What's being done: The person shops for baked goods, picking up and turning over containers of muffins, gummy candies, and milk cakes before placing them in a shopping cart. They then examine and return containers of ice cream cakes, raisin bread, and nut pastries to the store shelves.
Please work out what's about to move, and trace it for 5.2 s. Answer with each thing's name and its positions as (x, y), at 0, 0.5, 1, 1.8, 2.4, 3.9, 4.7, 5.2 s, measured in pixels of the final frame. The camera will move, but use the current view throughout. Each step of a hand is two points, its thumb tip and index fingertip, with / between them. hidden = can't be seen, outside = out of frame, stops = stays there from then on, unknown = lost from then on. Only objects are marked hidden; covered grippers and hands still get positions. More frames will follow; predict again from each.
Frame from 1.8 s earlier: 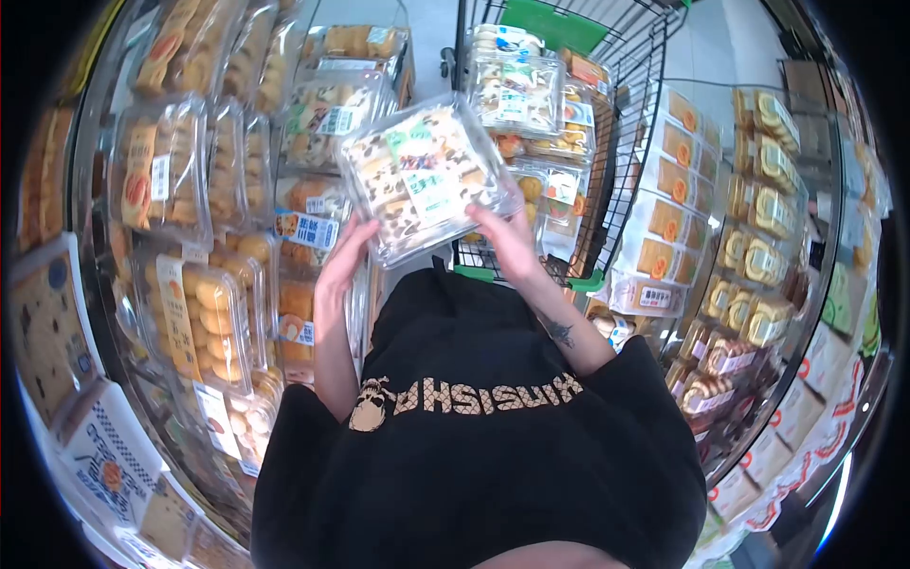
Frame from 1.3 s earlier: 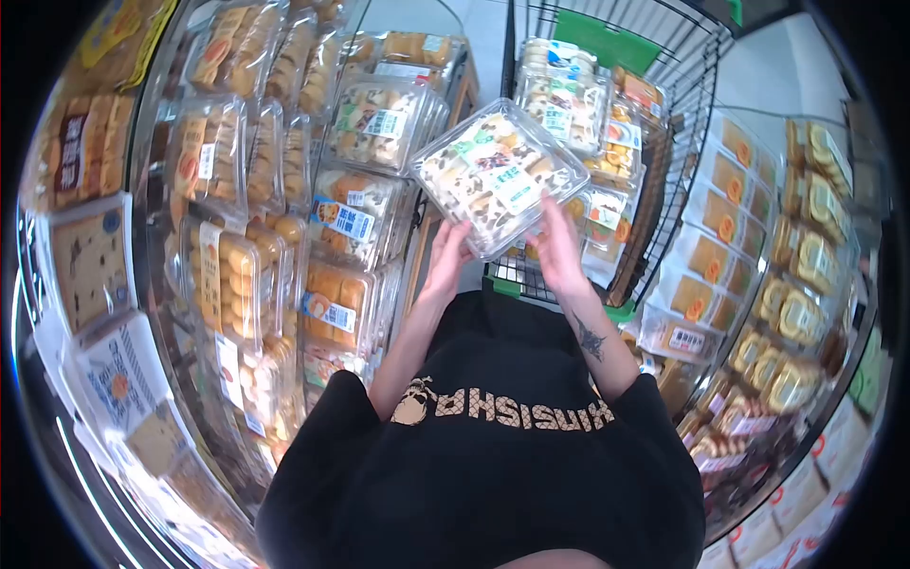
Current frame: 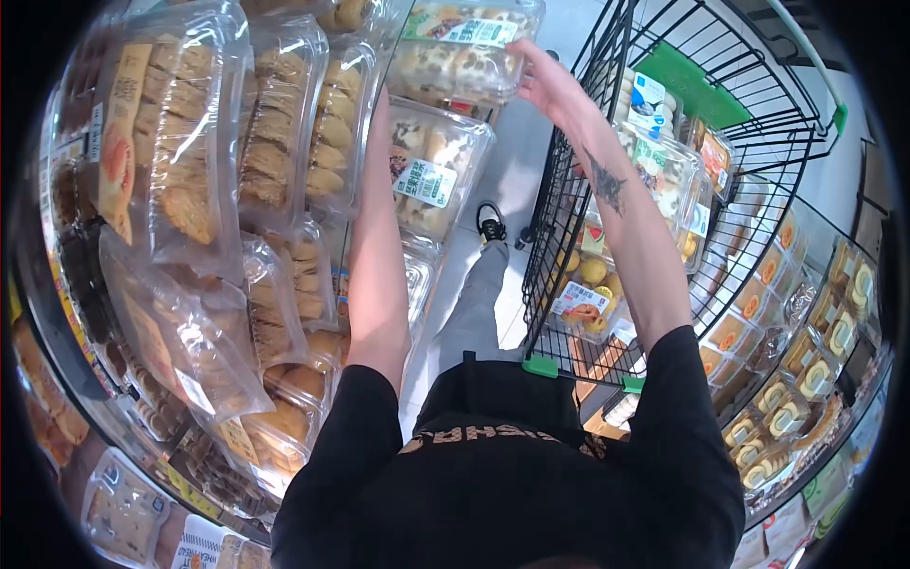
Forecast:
clear box of nut pastries with green label: (458, 43) (434, 67) (443, 73) (457, 72) (457, 72) (457, 72) (457, 72) hidden
clear box of nut pastries with green label: (657, 174) (657, 174) (657, 174) (642, 186) (693, 333) (570, 348) (556, 289) (483, 79)
left hand: (379, 60)/(375, 66) (358, 92)/(351, 97) (314, 92)/(303, 98) (631, 270)/(626, 254) (638, 368)/(645, 335) (502, 406)/(484, 342) (452, 287)/(463, 259) (402, 107)/(395, 108)
right hand: (510, 46)/(502, 52) (473, 61)/(475, 56) (485, 90)/(489, 88) (675, 240)/(672, 241) (699, 400)/(712, 371) (593, 437)/(614, 387) (641, 355)/(624, 317) (543, 105)/(543, 98)

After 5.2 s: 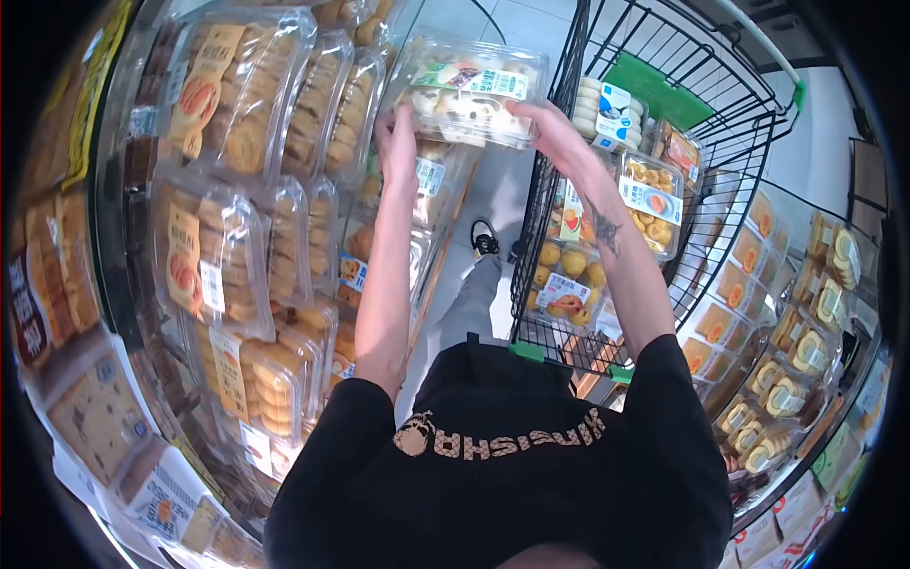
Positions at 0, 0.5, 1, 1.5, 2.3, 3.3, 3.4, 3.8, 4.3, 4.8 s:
clear box of nut pastries with green label: (469, 91) (444, 62) (435, 82) (443, 81) (445, 75) (445, 75) (445, 75) (445, 75) hidden hidden
clear box of nine yellow muffins: (567, 284) (567, 284) (567, 284) (567, 284) (567, 284) (567, 284) (569, 283) (560, 275) (570, 282) (630, 350)
left hand: (406, 106)/(400, 111) (391, 68)/(382, 78) (385, 76)/(377, 83) (385, 90)/(380, 91) (484, 157)/(482, 137) (545, 315)/(534, 298) (548, 311)/(531, 292) (551, 303)/(518, 284) (539, 290)/(514, 285) (590, 383)/(585, 363)
right hand: (512, 103)/(516, 104) (470, 68)/(475, 65) (465, 92)/(483, 71) (482, 99)/(488, 94) (549, 193)/(554, 178) (594, 351)/(605, 334) (595, 334)/(610, 317) (583, 317)/(595, 306) (595, 323)/(595, 315) (663, 397)/(657, 372)

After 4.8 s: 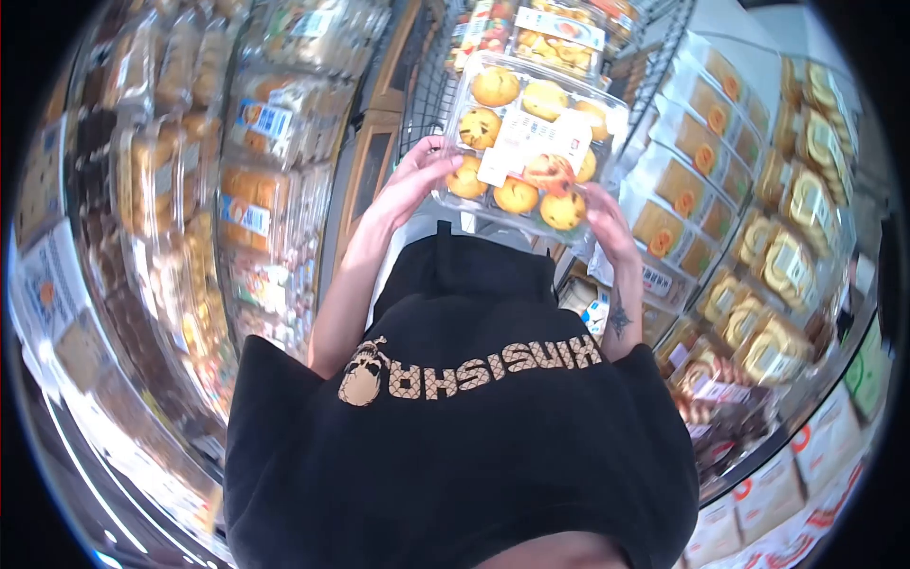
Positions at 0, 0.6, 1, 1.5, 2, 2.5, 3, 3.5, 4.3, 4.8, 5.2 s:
clear box of nine yellow muffins: (529, 148) (361, 266) (291, 348) (263, 396) (293, 448) (297, 466) (311, 432) (286, 446) (280, 462) (293, 469) (275, 467)
left hand: (455, 161)/(454, 146) (305, 328)/(297, 277) (284, 398)/(271, 350) (294, 426)/(278, 389) (303, 414)/(302, 401) (302, 434)/(294, 419) (326, 441)/(319, 420) (301, 456)/(295, 442) (277, 474)/(279, 451) (295, 474)/(290, 452) (297, 479)/(290, 463)
right hand: (589, 212)/(579, 185) (455, 346)/(433, 260) (341, 399)/(332, 323) (279, 440)/(243, 395) (307, 495)/(276, 492) (345, 510)/(317, 516) (324, 446)/(290, 424) (284, 454)/(265, 434) (269, 462)/(259, 449) (258, 454)/(273, 455) (266, 470)/(269, 460)

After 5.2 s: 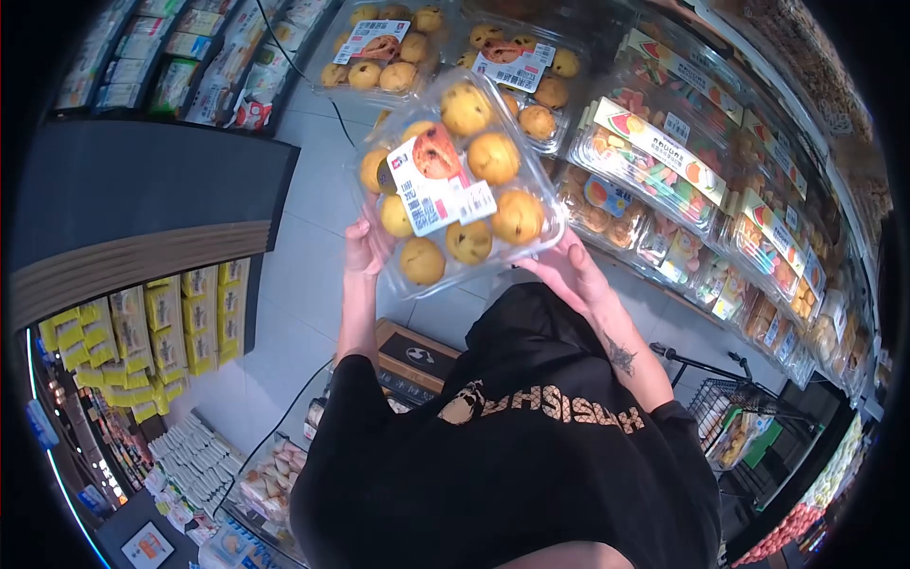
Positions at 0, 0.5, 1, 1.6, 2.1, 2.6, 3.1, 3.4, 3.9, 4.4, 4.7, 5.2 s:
clear box of nine yellow muffins: (452, 182) (479, 103) (486, 99) (516, 76) (515, 65) (514, 68) (514, 68) (514, 68) hidden hidden hidden hidden
left hand: (365, 224)/(384, 179) (445, 163)/(433, 133) (460, 155)/(446, 132) (485, 124)/(471, 113) (482, 108)/(455, 111) (487, 151)/(471, 142) (509, 299)/(504, 301) (570, 271)/(566, 271) (677, 381)/(675, 377) (741, 424)/(743, 424) (745, 445)/(748, 443) (744, 445)/(750, 434)
right hand: (575, 246)/(523, 201) (509, 192)/(520, 166) (530, 178)/(527, 161) (561, 145)/(540, 147) (562, 136)/(541, 144) (568, 261)/(565, 250) (610, 371)/(613, 369) (624, 398)/(623, 396) (704, 467)/(707, 473) (708, 462)/(702, 466) (705, 462)/(701, 465) (730, 466)/(721, 469)

